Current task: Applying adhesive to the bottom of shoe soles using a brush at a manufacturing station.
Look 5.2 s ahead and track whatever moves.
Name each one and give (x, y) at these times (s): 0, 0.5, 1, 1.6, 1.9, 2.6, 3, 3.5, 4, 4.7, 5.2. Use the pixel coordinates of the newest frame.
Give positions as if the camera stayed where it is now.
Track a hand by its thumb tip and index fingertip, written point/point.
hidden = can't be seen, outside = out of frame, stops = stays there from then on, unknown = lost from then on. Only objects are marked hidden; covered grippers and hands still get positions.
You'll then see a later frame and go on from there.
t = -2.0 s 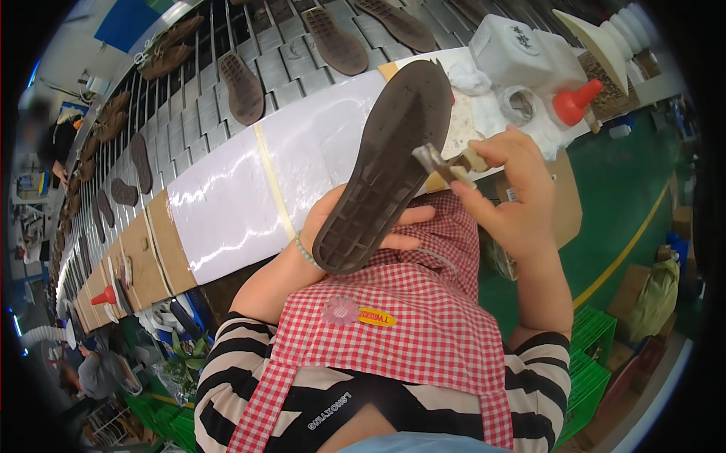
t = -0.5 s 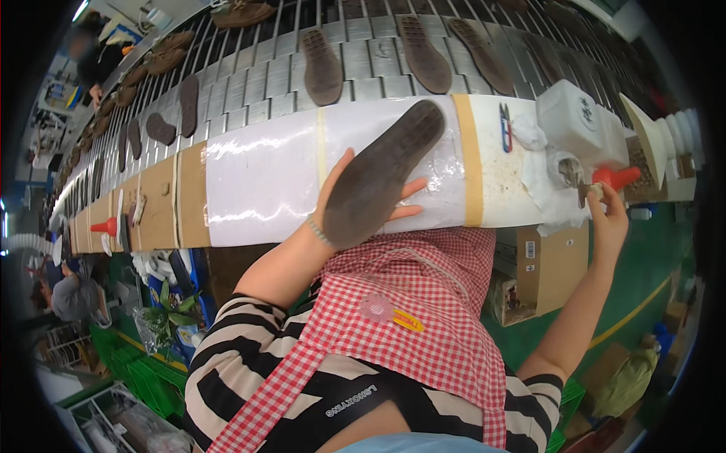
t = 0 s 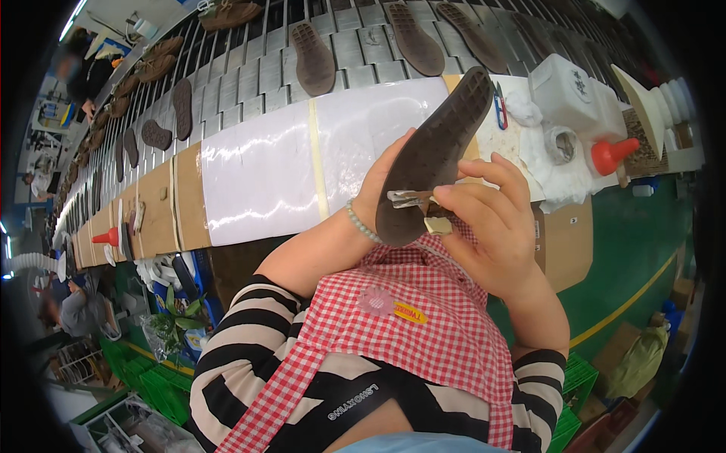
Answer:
small adhesive brush: (422, 203) (408, 226) (411, 241) (451, 220) (439, 222) (468, 202) (482, 184) (497, 167) (418, 203) (453, 164) (463, 165)
brown rubber shoe sole: (432, 155) (432, 158) (434, 166) (433, 164) (430, 154) (441, 158) (444, 163) (442, 165) (442, 165) (439, 178) (317, 98)
left hand: (406, 130)/(453, 132) (417, 132)/(457, 135) (424, 138)/(463, 143) (415, 129)/(464, 134) (408, 122)/(459, 123) (413, 135)/(464, 133) (443, 173)/(472, 157) (420, 147)/(465, 145) (420, 157)/(456, 156) (435, 167)/(465, 164) (283, 82)/(315, 71)
right hand: (452, 222)/(442, 193) (440, 238)/(425, 214) (447, 252)/(426, 241) (468, 247)/(473, 209) (456, 242)/(465, 206) (476, 227)/(496, 194) (488, 211)/(511, 180) (507, 188)/(531, 160) (441, 221)/(437, 184) (470, 181)/(468, 145) (475, 183)/(485, 146)

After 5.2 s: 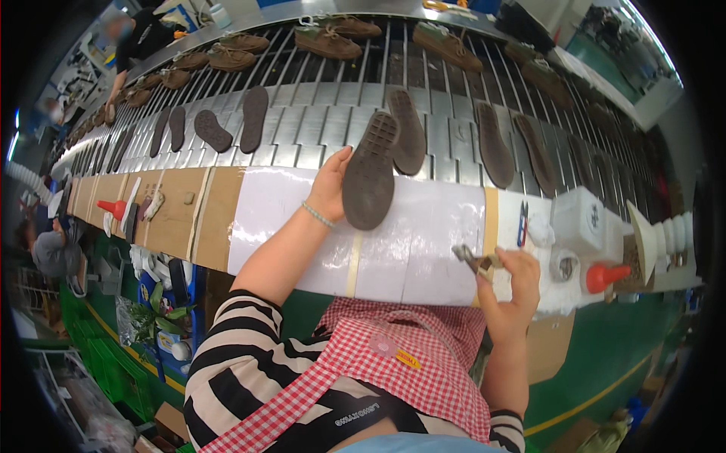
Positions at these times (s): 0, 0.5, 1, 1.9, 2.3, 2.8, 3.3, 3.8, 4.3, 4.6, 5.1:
small adhesive brush: (478, 262) (486, 251) (534, 265) (557, 258) (563, 276) (480, 247) (445, 267) (411, 295) (412, 304) (444, 299) (434, 304)
brown rubber shoe sole: (371, 171) (359, 130) stops
brown rubber shoe sole: (253, 119) (254, 111) (283, 90) (440, 217) (437, 236) (457, 253) (456, 259) (447, 250) (448, 261) (455, 259) (455, 254)
left hand: (349, 145)/(379, 148) (277, 122)/(266, 114) (273, 114)/(295, 103) (375, 189)/(416, 187) (392, 212)/(430, 219) (422, 241)/(456, 249) (424, 245)/(457, 256) (425, 233)/(452, 240) (432, 240)/(463, 253) (434, 230)/(470, 241) (430, 220)/(467, 225)
right hand: (482, 278)/(499, 251) (487, 268)/(503, 242) (536, 279)/(554, 258) (556, 266)/(567, 250) (569, 281)/(579, 272) (497, 272)/(503, 243) (462, 286)/(462, 262) (430, 310)/(425, 291) (431, 324)/(420, 311) (458, 321)/(453, 301) (441, 323)/(460, 297)

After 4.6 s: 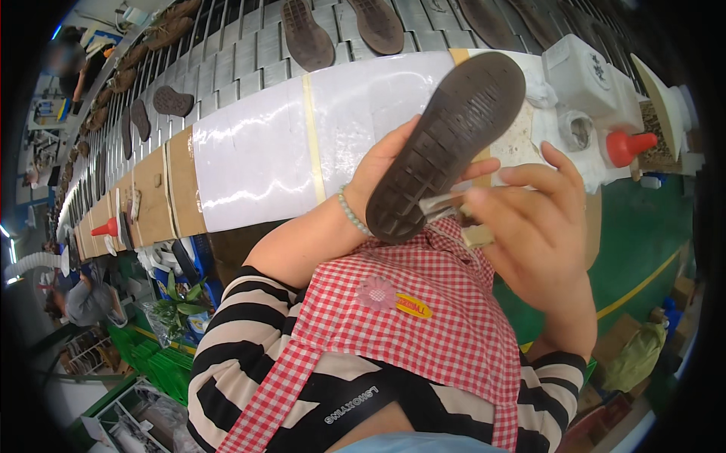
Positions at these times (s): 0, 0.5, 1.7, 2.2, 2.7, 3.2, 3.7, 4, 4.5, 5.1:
small adhesive brush: (454, 210) (443, 217) (518, 148) (578, 127) (594, 140) (609, 162) (432, 167) (407, 203) (411, 202) (420, 229)
brown rubber shoe sole: (445, 146) (436, 132) (446, 148) (439, 141) (353, 109) (394, 135) (441, 123) (446, 125) (449, 134) (451, 152)
left hand: (420, 114)/(475, 119) (409, 103)/(464, 99) (418, 129)/(476, 131) (421, 119)/(477, 127) (300, 83)/(337, 64) (351, 107)/(414, 112) (405, 107)/(456, 96) (407, 109)/(464, 111) (415, 114)/(463, 105) (428, 128)/(473, 133)
right hand: (481, 237)/(467, 212) (460, 241)/(478, 202) (520, 172)/(550, 145) (580, 146)/(604, 126) (596, 147)/(608, 130) (615, 168)/(623, 155) (458, 193)/(460, 154) (442, 220)/(430, 191) (445, 222)/(433, 192) (458, 245)/(436, 226)

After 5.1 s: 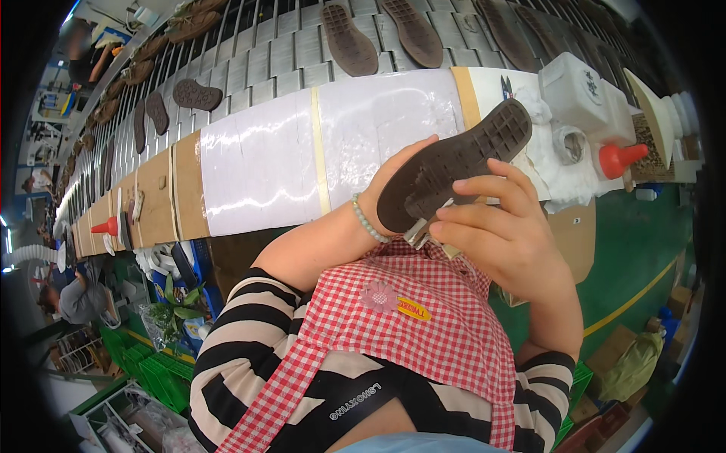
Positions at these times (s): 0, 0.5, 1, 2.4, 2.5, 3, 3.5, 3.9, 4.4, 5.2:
small adhesive brush: (429, 230) (468, 207) (457, 201) (443, 184) (466, 162) (478, 163) (500, 146) (491, 165) (578, 171) (593, 159)
brown rubber shoe sole: (451, 165) (442, 148) (442, 135) (460, 148) (461, 148) (455, 165) (364, 93) (284, 45) stops
brown rubber shoe sole: (197, 95) (197, 95) (197, 95) (197, 95) (197, 95) (197, 95) (197, 95) (197, 95) (196, 79) (379, 92)
left hand: (433, 142)/(474, 147) (427, 125)/(480, 135) (422, 113)/(475, 118) (430, 140)/(466, 129) (433, 141)/(471, 123) (442, 156)/(468, 136) (328, 84)/(374, 73) (252, 39)/(245, 39) (206, 87)/(197, 86) (272, 95)/(328, 60)
right hand: (463, 244)/(443, 227) (486, 232)/(498, 195) (467, 225)/(489, 195) (455, 203)/(470, 168) (472, 183)/(493, 150) (492, 187)/(501, 148) (511, 173)/(530, 134) (502, 188)/(519, 152) (577, 193)/(600, 173) (594, 167)/(606, 151)

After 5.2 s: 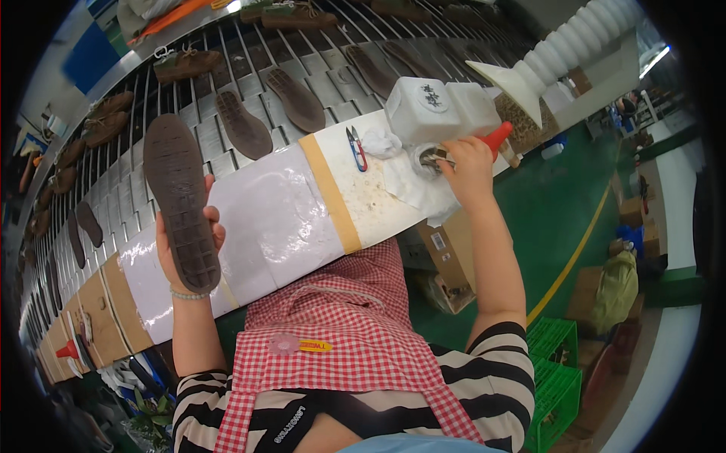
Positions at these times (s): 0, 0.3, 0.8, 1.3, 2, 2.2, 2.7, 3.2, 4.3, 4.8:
small adhesive brush: (438, 156) (431, 157) (430, 155) (314, 204) (289, 280) (286, 291) (292, 295) (311, 276) (338, 226) (356, 206)
brown rubber shoe sole: (181, 204) (214, 209) (285, 228) (300, 238) (286, 224) (284, 225) (300, 229) (281, 219) (292, 225) (298, 231)
left hand: (159, 210)/(190, 174) (192, 211)/(221, 184) (273, 224)/(304, 213) (279, 239)/(319, 236) (275, 218)/(306, 208) (276, 217)/(303, 210) (296, 221)/(327, 219) (270, 207)/(310, 200) (279, 224)/(317, 214) (280, 233)/(320, 228)
right hand: (443, 161)/(447, 142) (434, 166)/(435, 146) (434, 172)/(442, 141) (348, 217)/(323, 192) (319, 285)/(294, 268) (315, 295)/(289, 280) (322, 305)/(299, 301) (329, 296)/(328, 259) (353, 242)/(361, 210) (372, 217)/(378, 184)

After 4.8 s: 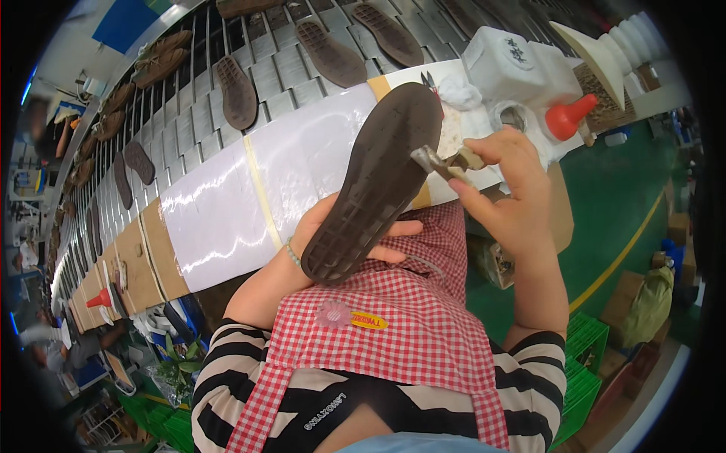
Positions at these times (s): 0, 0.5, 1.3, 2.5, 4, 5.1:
small adhesive brush: (445, 163) (543, 108) (543, 137) (357, 244) (391, 214) (434, 158)
brown rubber shoe sole: (373, 183) (326, 125) (334, 171) (372, 170) (369, 151) (377, 164)
left hand: (350, 183)/(396, 183) (311, 135)/(333, 99) (287, 156)/(347, 142) (348, 146)/(393, 138) (339, 134)/(388, 117) (374, 166)/(400, 142)
right hand: (461, 179)/(474, 143) (546, 120)/(559, 97) (551, 139)/(557, 123) (394, 248)/(364, 231) (413, 230)/(418, 195) (445, 178)/(468, 144)

